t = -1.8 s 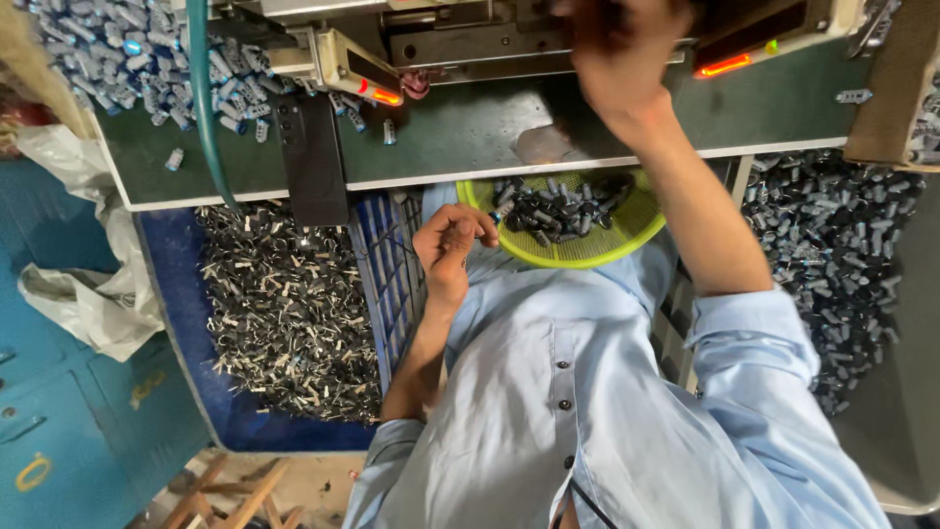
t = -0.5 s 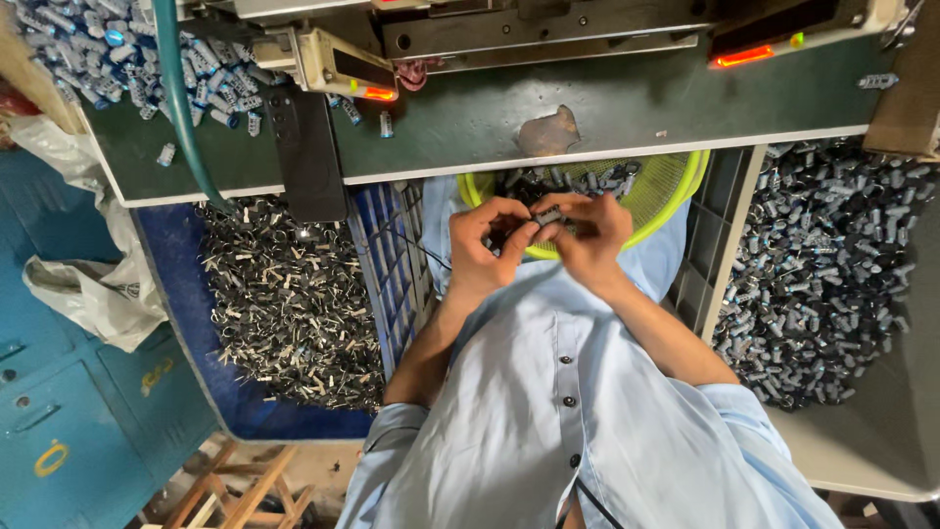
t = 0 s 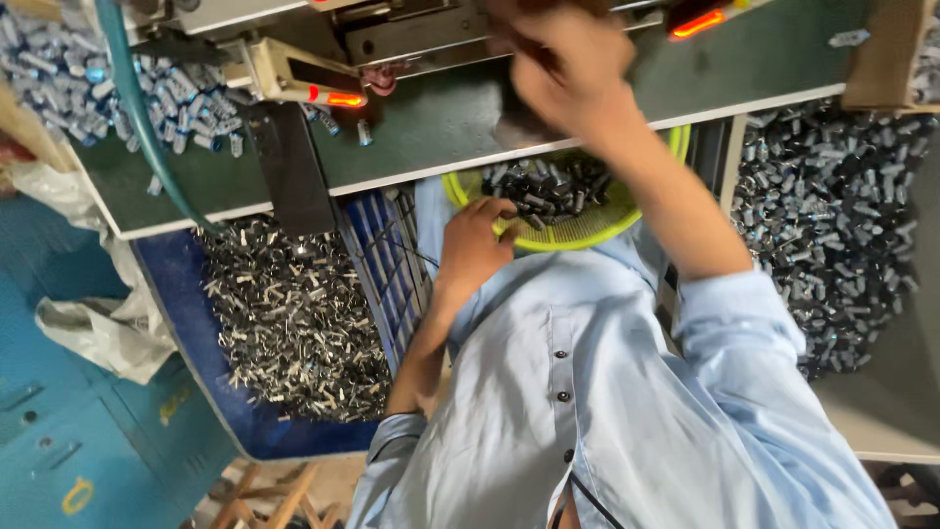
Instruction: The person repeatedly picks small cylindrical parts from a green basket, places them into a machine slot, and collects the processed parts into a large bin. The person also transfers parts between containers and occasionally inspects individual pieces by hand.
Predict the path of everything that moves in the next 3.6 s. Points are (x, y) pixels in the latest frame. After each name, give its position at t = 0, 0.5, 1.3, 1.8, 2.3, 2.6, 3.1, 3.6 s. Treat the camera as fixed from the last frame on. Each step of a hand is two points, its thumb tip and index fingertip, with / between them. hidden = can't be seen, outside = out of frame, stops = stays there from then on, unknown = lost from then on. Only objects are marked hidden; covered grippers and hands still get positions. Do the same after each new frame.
small grey-blue cylindrical part: hidden hidden (565, 195) (562, 194) (570, 187) (571, 141) hidden hidden
left hand: (520, 227)/(511, 211) (544, 178)/(563, 151) (536, 208)/(530, 191) (551, 205)/(543, 190) (546, 220)/(544, 210) (497, 200)/(493, 188) (498, 225)/(500, 236) (507, 216)/(507, 222)
right hand: (520, 50)/(522, 33) (559, 56)/(529, 35) (568, 199)/(577, 186) (579, 197)/(585, 184) (571, 184)/(586, 175) (570, 141)/(595, 118) outside (553, 89)/(539, 70)

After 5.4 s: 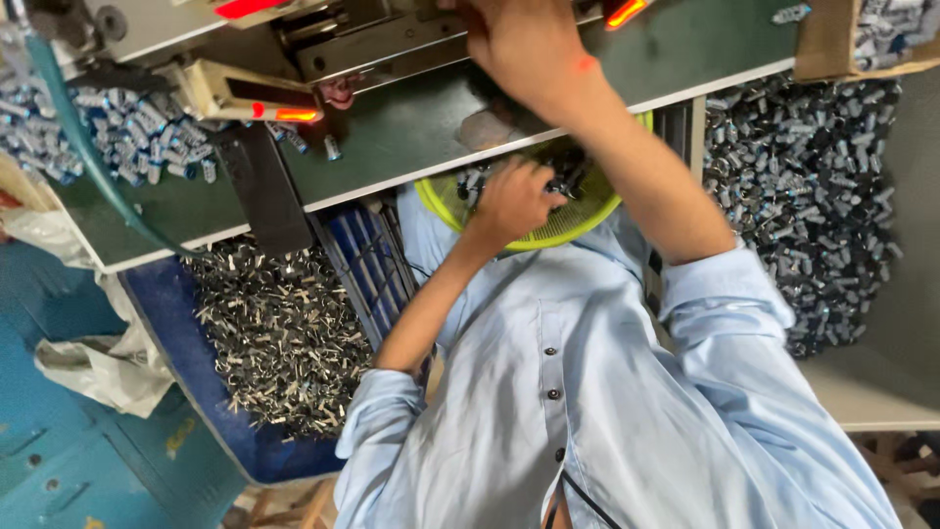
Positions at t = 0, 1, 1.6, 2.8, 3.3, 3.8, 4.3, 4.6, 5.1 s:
small grey-blue cylindrical part: hidden (541, 200) (537, 142) hidden hidden hidden hidden hidden hidden
small grey-blue cylindrical part: hidden hidden hidden (502, 195) (517, 182) hidden hidden hidden hidden
small grey-blue cylindrical part: hidden hidden hidden hidden hidden hidden (505, 199) (504, 198) (535, 182)
left hand: (562, 199)/(548, 180) (524, 208)/(531, 197) (486, 201)/(478, 194) (488, 208)/(479, 200) (431, 259)/(437, 254) (498, 207)/(497, 193) (509, 217)/(510, 200) (504, 212)/(494, 197) (515, 222)/(511, 210)
right hand: (488, 39)/(461, 16) (560, 199)/(557, 185) (533, 149)/(555, 125) (507, 197)/(515, 182) (516, 171)/(534, 165) unknown

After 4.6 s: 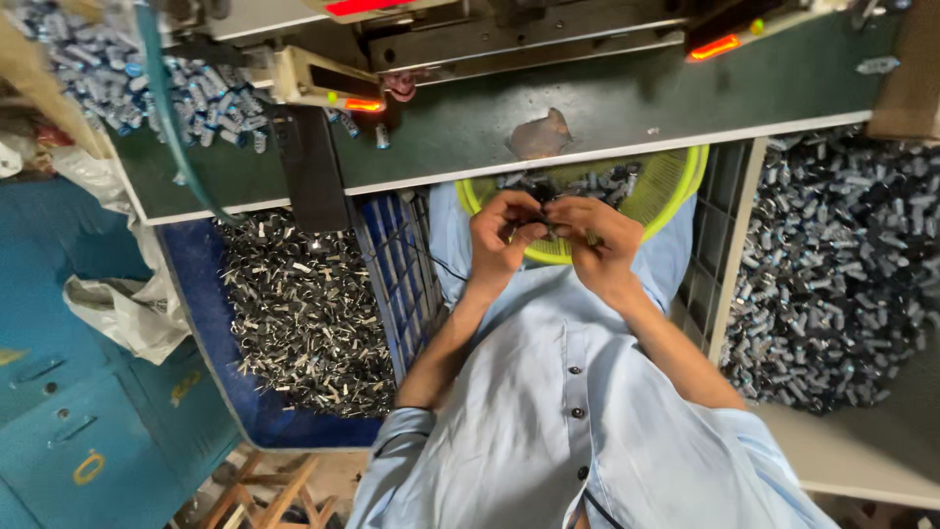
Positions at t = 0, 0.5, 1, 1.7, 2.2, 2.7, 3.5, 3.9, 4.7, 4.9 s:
small grey-blue cylindrical part: (545, 215) (580, 203) (553, 80) hidden hidden hidden hidden hidden hidden hidden
small grey-blue cylindrical part: hidden hidden hidden (510, 224) (534, 211) (515, 61) hidden hidden hidden hidden
small grey-blue cylindrical part: hidden hidden hidden hidden hidden hidden hidden hidden (560, 207) (571, 223)
left hand: (541, 227)/(534, 211) (554, 241)/(552, 228) (499, 235)/(515, 248) (495, 224)/(491, 216) (523, 220)/(520, 208) (529, 238)/(531, 219) (514, 224)/(522, 214) (516, 218)/(524, 213) (549, 215)/(547, 205) (560, 234)/(557, 219)
right hand: (565, 220)/(555, 210) (575, 203)/(596, 191) (580, 86)/(584, 81) (515, 229)/(515, 196) (541, 213)/(551, 202) (533, 91)/(532, 63) (565, 240)/(555, 226) (542, 230)/(538, 201) (565, 224)/(574, 211) (576, 221)/(584, 207)

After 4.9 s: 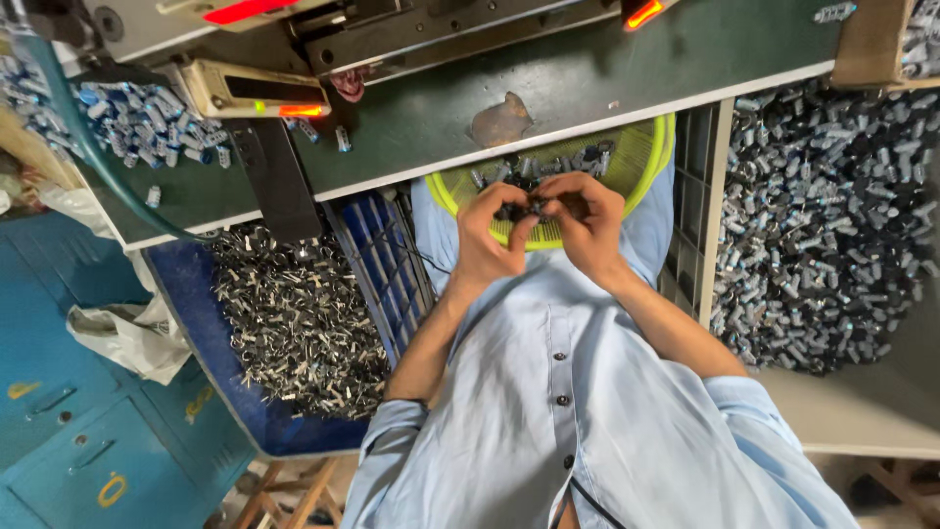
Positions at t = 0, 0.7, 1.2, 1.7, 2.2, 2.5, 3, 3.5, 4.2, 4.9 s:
small grey-blue cylindrical part: (538, 206) (528, 145) hidden hidden hidden hidden hidden hidden hidden hidden
small grey-blue cylindrical part: hidden hidden hidden (505, 204) (529, 188) (489, 61) hidden hidden hidden hidden
small grey-blue cylindrical part: hidden hidden hidden hidden hidden hidden hidden (513, 201) (521, 191) (515, 115)
left hand: (527, 217)/(521, 202) (479, 211)/(482, 205) (439, 227)/(465, 232) (495, 210)/(482, 201) (445, 275)/(441, 256) (488, 235)/(487, 221) (512, 177)/(502, 164) (500, 207)/(496, 183) (498, 202)/(492, 195) (469, 233)/(476, 220)
right hand: (544, 202)/(549, 188) (523, 153)/(548, 127) (497, 9)/(465, 6) (519, 202)/(518, 194) (526, 187)/(536, 170) (504, 75)/(509, 58) (492, 36)/(475, 28) (520, 219)/(517, 190) (529, 192)/(539, 181) (512, 123)/(535, 104)

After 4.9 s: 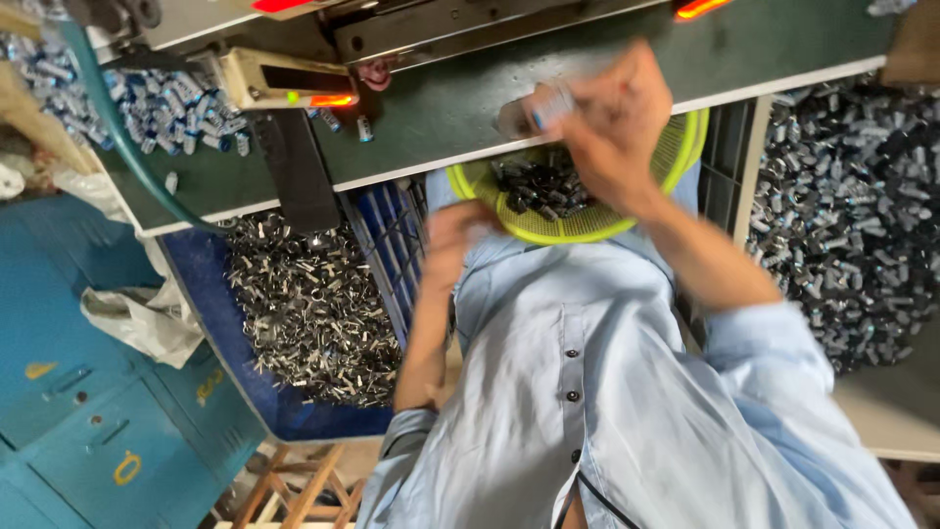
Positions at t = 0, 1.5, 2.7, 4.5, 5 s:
left hand: (493, 228)/(500, 215) (538, 200)/(549, 188) (480, 208)/(484, 203) (551, 175)/(551, 161) (547, 195)/(550, 183)
right hand: (547, 116)/(574, 98) (559, 194)/(574, 174) (525, 12)/outside (525, 23)/outside (566, 188)/(583, 169)

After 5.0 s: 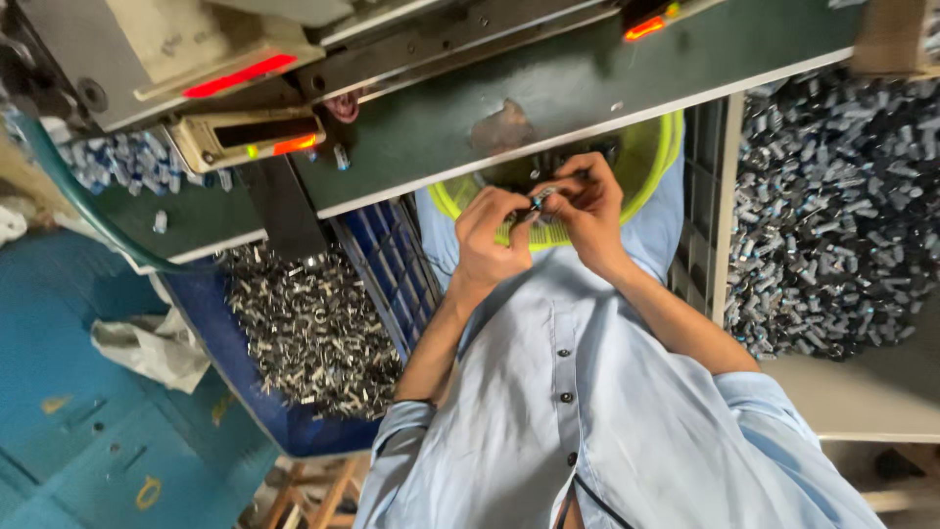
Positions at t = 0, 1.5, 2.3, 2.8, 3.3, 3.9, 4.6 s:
small grey-blue cylindrical part: hidden hidden (520, 214) (498, 95) hidden hidden hidden
small grey-blue cylindrical part: hidden hidden hidden hidden hidden (531, 203) (565, 74)
left hand: (525, 212)/(525, 201) (487, 224)/(496, 231) (507, 226)/(497, 218) (506, 236)/(497, 227) (531, 218)/(528, 201) (512, 223)/(507, 218) (478, 281)/(484, 267)
right hand: (546, 200)/(561, 181) (492, 37)/(453, 22) (528, 213)/(542, 204) (509, 98)/(529, 87) (483, 44)/(480, 33) (537, 201)/(541, 185) (562, 82)/(600, 65)

